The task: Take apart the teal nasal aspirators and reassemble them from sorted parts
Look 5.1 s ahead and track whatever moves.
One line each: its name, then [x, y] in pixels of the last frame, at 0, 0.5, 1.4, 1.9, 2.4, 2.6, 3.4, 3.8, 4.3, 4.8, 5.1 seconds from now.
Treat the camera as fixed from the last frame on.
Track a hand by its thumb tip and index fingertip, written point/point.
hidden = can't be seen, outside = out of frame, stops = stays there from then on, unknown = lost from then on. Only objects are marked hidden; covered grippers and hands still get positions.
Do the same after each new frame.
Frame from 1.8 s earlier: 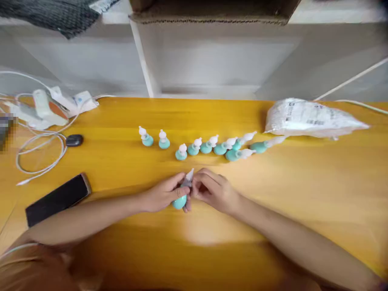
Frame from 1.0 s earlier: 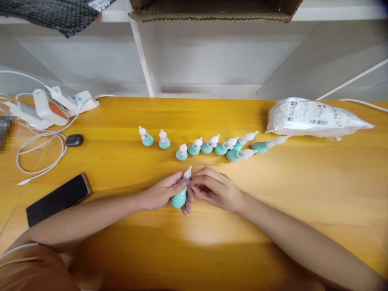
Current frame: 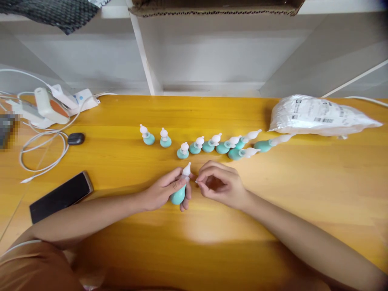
teal aspirator bulb: [178, 196] [175, 196] [178, 192] [170, 186] [171, 183] [171, 182] [175, 186] stops
white aspirator nozzle tip: [187, 170] [187, 174] [201, 187] [194, 181] [190, 184] [188, 182] [189, 189] [189, 186] stops
clear aspirator chamber: [183, 179] [181, 182] [189, 189] [173, 180] [174, 174] [175, 173] [182, 179] [181, 176] stops
left hand: [187, 179]/[190, 184] [183, 181]/[182, 180] [197, 203]/[191, 191] [188, 191]/[183, 181] [191, 190]/[188, 181] [187, 187]/[186, 175] [190, 193]/[190, 179] [188, 191]/[188, 177] stops
right hand: [198, 184]/[197, 183] [197, 181]/[192, 185] [199, 192]/[196, 183] [196, 188]/[189, 178] [191, 190]/[192, 184] [193, 190]/[191, 179] [193, 190]/[192, 191] [199, 186]/[196, 189] [202, 187]/[198, 188] [203, 186]/[195, 188] [200, 183]/[194, 182]

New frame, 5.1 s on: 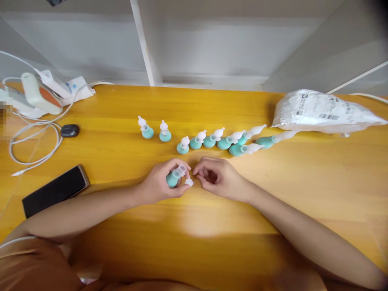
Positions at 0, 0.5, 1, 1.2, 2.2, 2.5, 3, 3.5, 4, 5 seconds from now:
teal aspirator bulb: [173, 179] [172, 176] [172, 171] [173, 168] [178, 179] [177, 184] [180, 188] [182, 189] [169, 164] [177, 168]
white aspirator nozzle tip: [189, 182] [193, 183] [194, 172] [194, 170] hidden hidden [191, 179] stops
clear aspirator chamber: [181, 171] [177, 167] [174, 162] [177, 162] [194, 180] [194, 186] [199, 191] [201, 189] [198, 164] [194, 170]
left hand: [189, 186]/[188, 172] [191, 186]/[184, 173] [179, 170]/[185, 167] [181, 172]/[188, 164] [188, 185]/[186, 172] [187, 186]/[187, 180] [185, 190]/[185, 187] [187, 192]/[187, 189] [170, 160]/[175, 161] [182, 166]/[183, 164]
right hand: [199, 179]/[194, 177] [194, 185]/[190, 182] [196, 175]/[193, 174] [197, 173]/[194, 172] [192, 195]/[190, 182] [197, 189]/[190, 186] [195, 190]/[194, 189] [204, 189]/[199, 184] [200, 166]/[193, 164] [194, 175]/[189, 171]

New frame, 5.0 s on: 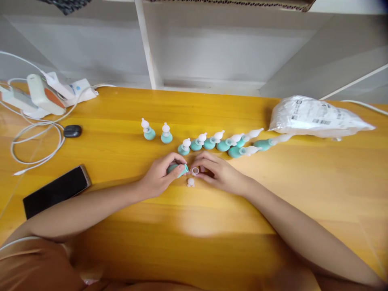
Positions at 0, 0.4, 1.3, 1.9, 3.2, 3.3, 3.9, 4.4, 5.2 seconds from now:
teal aspirator bulb: [178, 169] [178, 169] [184, 185] [199, 156] [194, 160] stops
left hand: [184, 166]/[185, 165] [185, 166]/[185, 166] [186, 195]/[179, 181] [177, 171]/[178, 173] [190, 185]/[185, 184] [189, 185]/[185, 184] [190, 189]/[187, 187] stops
right hand: [195, 176]/[191, 171] [195, 175]/[191, 171] [193, 197]/[190, 178] [204, 162]/[197, 150] [206, 179]/[205, 185] [205, 182]/[201, 186] [203, 185]/[196, 189] [202, 186]/[196, 190] [202, 187]/[198, 191]

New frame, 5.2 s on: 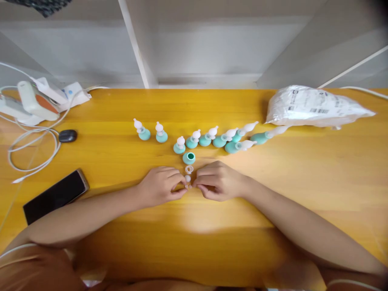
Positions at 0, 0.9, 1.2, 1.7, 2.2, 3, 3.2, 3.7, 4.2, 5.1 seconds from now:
teal aspirator bulb: [179, 149] [178, 147] [171, 147] [176, 213] [176, 212] [175, 234] [176, 234] [176, 228] [181, 224] [175, 223]
white aspirator nozzle tip: [181, 141] [180, 140] [158, 154] [192, 180] [190, 181] [193, 212] [194, 210] [195, 204] [196, 196] [211, 225]
clear aspirator chamber: [180, 145] [179, 145] [165, 150] [186, 193] [184, 192] [185, 220] [186, 220] [188, 214] [190, 207] [186, 226]
left hand: [186, 187]/[184, 187] [177, 154]/[180, 139] [169, 154]/[173, 145] [188, 206]/[189, 200] [189, 198]/[188, 198] [184, 252]/[188, 232] [186, 245]/[188, 230] [187, 240]/[190, 224] [194, 223]/[192, 215] [181, 240]/[186, 244]
right hand: [198, 184]/[195, 189] [225, 150]/[215, 155] [226, 156]/[217, 161] [198, 195]/[197, 186] [199, 199]/[190, 195] [203, 182]/[203, 188] [203, 185]/[202, 189] [202, 185]/[200, 188] [213, 178]/[208, 180] [216, 225]/[206, 221]

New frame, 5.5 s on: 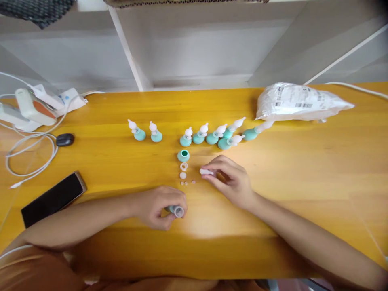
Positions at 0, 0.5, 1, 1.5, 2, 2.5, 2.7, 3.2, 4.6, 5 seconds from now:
teal aspirator bulb: [171, 209] [167, 194] [168, 197] [169, 199] [170, 200] [172, 204] [173, 205] [173, 205] [172, 199] [171, 202]
white aspirator nozzle tip: [206, 171] [188, 201] [186, 201] [187, 201] [188, 205] [188, 207] [188, 208] [188, 208] [188, 206] [205, 188]
clear aspirator chamber: [179, 212] [172, 199] [175, 200] [176, 202] [178, 205] [180, 208] [180, 208] [180, 208] [180, 201] [178, 205]
tiny translucent plug: hidden hidden hidden [192, 202] [201, 202] [197, 182] stops
left hand: [174, 219]/[179, 219] [188, 208]/[190, 191] [189, 210]/[186, 199] [190, 210]/[186, 201] [189, 213]/[185, 204] [188, 216]/[186, 208] [188, 216]/[185, 209] [188, 216]/[185, 209] [191, 215]/[183, 205] [189, 223]/[184, 205]
right hand: [204, 176]/[203, 172] [191, 194]/[193, 194] [197, 206]/[187, 199] [196, 206]/[192, 204] [201, 197]/[201, 199] [203, 182]/[199, 184] [203, 184]/[200, 186] [199, 184]/[198, 185] [193, 220]/[186, 206] [203, 191]/[199, 185]

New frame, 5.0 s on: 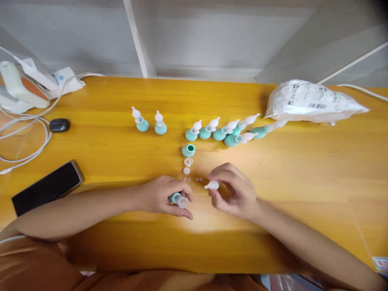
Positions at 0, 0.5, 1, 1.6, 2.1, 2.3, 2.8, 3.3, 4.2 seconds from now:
teal aspirator bulb: [175, 198] [175, 197] [178, 196] [178, 201] [177, 205] [176, 211] [176, 219] stops
white aspirator nozzle tip: [212, 185] [201, 169] [199, 171] stops
clear aspirator chamber: [181, 201] [182, 201] [187, 197] [193, 191] [194, 196] [192, 205] [192, 224] [204, 218] [205, 162]
left hand: [193, 220]/[188, 201] [194, 217]/[189, 200] [179, 205]/[188, 197] [189, 199]/[199, 185] [192, 196]/[199, 191] [195, 207]/[194, 196] [176, 239]/[189, 214] stops
right hand: [209, 188]/[207, 182] [203, 172]/[198, 169] [201, 175]/[197, 171] [212, 203]/[198, 201] [203, 202]/[198, 191] [206, 206]/[190, 199] [197, 231]/[187, 224] [215, 221]/[201, 212] [207, 165]/[197, 161]

